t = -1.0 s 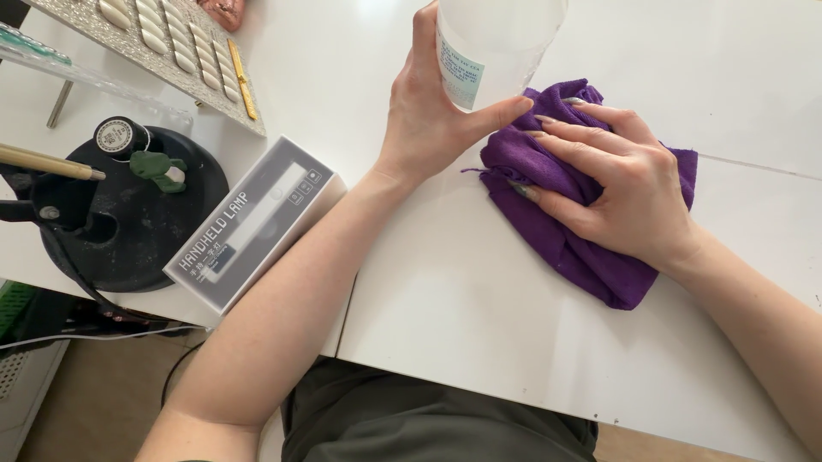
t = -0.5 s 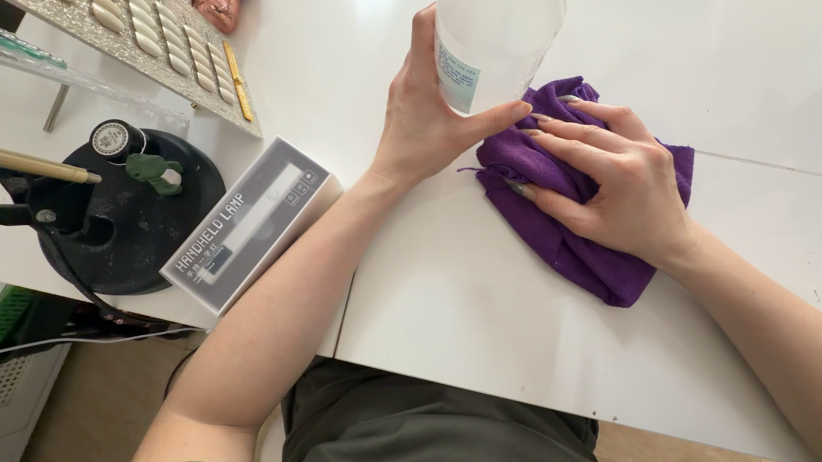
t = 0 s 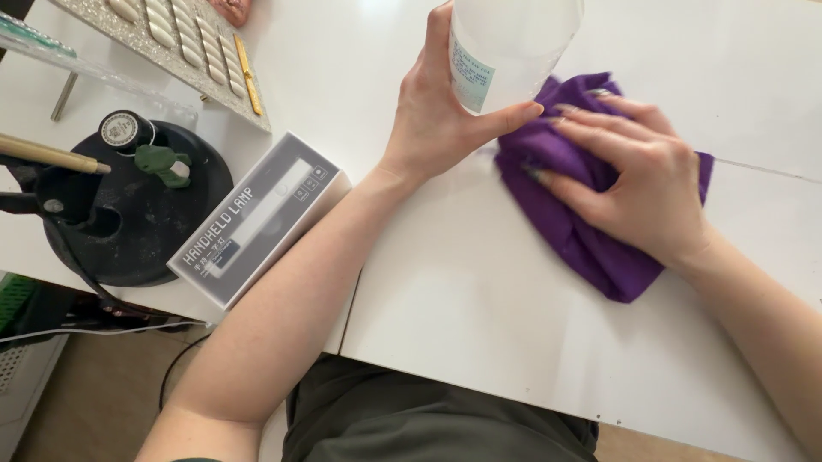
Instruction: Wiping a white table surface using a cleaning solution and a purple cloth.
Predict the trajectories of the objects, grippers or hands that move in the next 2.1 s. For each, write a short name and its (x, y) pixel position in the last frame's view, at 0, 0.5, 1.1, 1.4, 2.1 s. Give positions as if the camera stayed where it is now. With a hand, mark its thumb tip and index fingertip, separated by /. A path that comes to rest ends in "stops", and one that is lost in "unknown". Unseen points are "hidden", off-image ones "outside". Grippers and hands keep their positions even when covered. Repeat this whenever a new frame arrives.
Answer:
purple cloth: (598, 189) (599, 188) (604, 182) (591, 192) (576, 208)
right hand: (546, 184)/(554, 132) (546, 187)/(550, 131) (551, 182)/(556, 129) (554, 187)/(552, 133) (538, 219)/(530, 162)

